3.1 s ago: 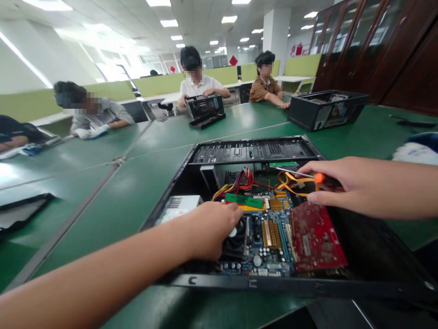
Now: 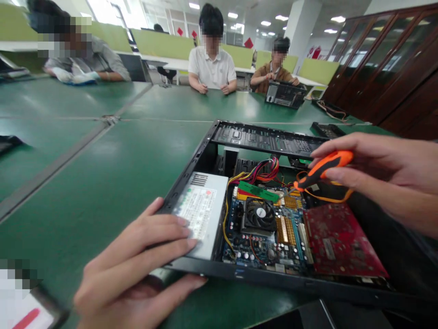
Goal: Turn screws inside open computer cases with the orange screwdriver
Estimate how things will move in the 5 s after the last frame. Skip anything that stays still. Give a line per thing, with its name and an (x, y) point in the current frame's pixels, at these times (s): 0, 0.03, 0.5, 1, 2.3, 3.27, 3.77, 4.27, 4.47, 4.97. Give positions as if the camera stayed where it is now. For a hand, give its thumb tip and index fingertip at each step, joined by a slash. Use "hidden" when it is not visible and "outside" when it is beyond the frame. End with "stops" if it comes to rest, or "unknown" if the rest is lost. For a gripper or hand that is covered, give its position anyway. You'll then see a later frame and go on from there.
orange and black screwdriver: (319, 170) (315, 167) (246, 203) (244, 191) outside (307, 211) (252, 207) (207, 203) (276, 196) (263, 207)
open computer case with silver power supply and red card: hidden hidden (264, 212) (264, 213) hidden hidden outside outside hidden hidden
right hand: (323, 178)/(306, 165) (317, 179)/(299, 165) (251, 205)/(237, 195) (245, 194)/(232, 186) outside (287, 198)/(273, 171) (103, 156)/(130, 145) (159, 177)/(178, 160) (262, 174)/(256, 165) (262, 203)/(258, 189)

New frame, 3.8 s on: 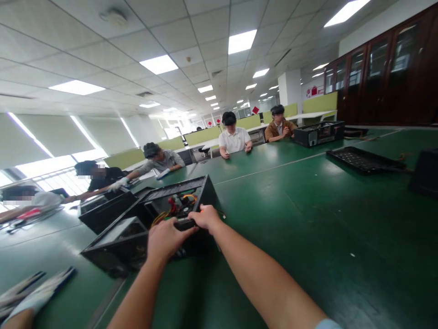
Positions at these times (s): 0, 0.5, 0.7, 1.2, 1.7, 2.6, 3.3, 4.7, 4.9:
orange and black screwdriver: (271, 240) (240, 242) (292, 229) (281, 239) (261, 251) stops
open computer case with silver power supply and red card: (156, 225) (112, 237) (112, 258) stops
left hand: (196, 226)/(180, 230) (152, 227)/(133, 216) (197, 223)/(182, 206) (283, 270)/(283, 251) (253, 238)/(258, 238) (264, 249)/(262, 239) (265, 249)/(263, 239) (257, 244)/(264, 238) (258, 244)/(264, 237)
right hand: (186, 218)/(194, 209) (210, 225)/(219, 212) (274, 212)/(271, 205) (277, 235)/(274, 225) (264, 261)/(264, 261) (265, 266)/(264, 261) (265, 266)/(263, 260) stops

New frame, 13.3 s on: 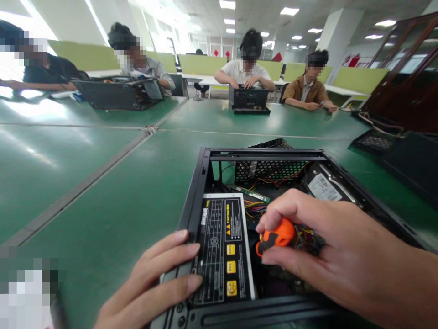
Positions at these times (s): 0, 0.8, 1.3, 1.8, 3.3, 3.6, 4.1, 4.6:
orange and black screwdriver: (275, 238) (264, 188) outside (419, 251) (323, 265) (332, 266) (329, 276) (328, 277)
open computer case with black and yellow power supply label: hidden (285, 235) hidden hidden outside outside stops
right hand: (276, 252)/(267, 232) (249, 198)/(251, 190) outside/(437, 191) (392, 243)/(352, 196) (304, 216)/(284, 212) (313, 228)/(300, 222) (301, 239)/(289, 229) (299, 240)/(288, 229)

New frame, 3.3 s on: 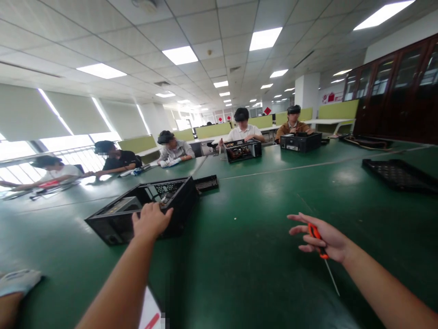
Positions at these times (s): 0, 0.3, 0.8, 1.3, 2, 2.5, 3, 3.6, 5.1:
orange and black screwdriver: (320, 247) (334, 253) (336, 263) (338, 266) (336, 264) (335, 264) (309, 249) (292, 257) (274, 235)
open computer case with black and yellow power supply label: (147, 210) (136, 243) stops
left hand: (171, 207)/(159, 203) (248, 248)/(247, 246) (205, 289)/(192, 318) (192, 285)/(181, 312) (244, 274)/(233, 288) (293, 273)/(282, 271) (282, 254)/(280, 233) (289, 258)/(286, 250) (269, 236)/(264, 227)
right hand: (298, 215)/(288, 218) (312, 227)/(304, 226) (306, 236)/(299, 233) (306, 239)/(300, 235) (306, 239)/(300, 235) (305, 239)/(299, 236) (301, 245)/(294, 236) (289, 256)/(287, 263) (296, 246)/(297, 245)

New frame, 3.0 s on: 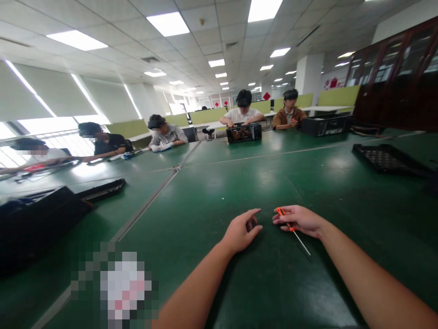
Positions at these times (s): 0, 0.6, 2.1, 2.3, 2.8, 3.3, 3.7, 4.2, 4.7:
orange and black screwdriver: (287, 224) (270, 231) (255, 211) (254, 213) (277, 234) (251, 216) (254, 217) (274, 230) (256, 221)
left hand: (261, 228)/(261, 210) (267, 231)/(265, 225) (249, 212)/(246, 204) (243, 211)/(245, 204) (278, 254)/(275, 228) (249, 212)/(245, 206) (253, 219)/(252, 214) (272, 244)/(271, 236) (256, 220)/(253, 219)
right hand: (280, 220)/(276, 213) (267, 229)/(265, 236) (275, 221)/(276, 221) (273, 222)/(276, 222) (282, 213)/(282, 212) (270, 233)/(267, 228) (273, 220)/(275, 220) (278, 211)/(282, 215) (271, 232)/(270, 231)

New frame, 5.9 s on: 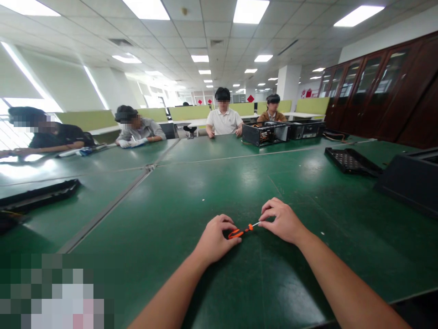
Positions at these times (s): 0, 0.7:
right hand: (259, 223)/(259, 224) (259, 229)/(250, 223)

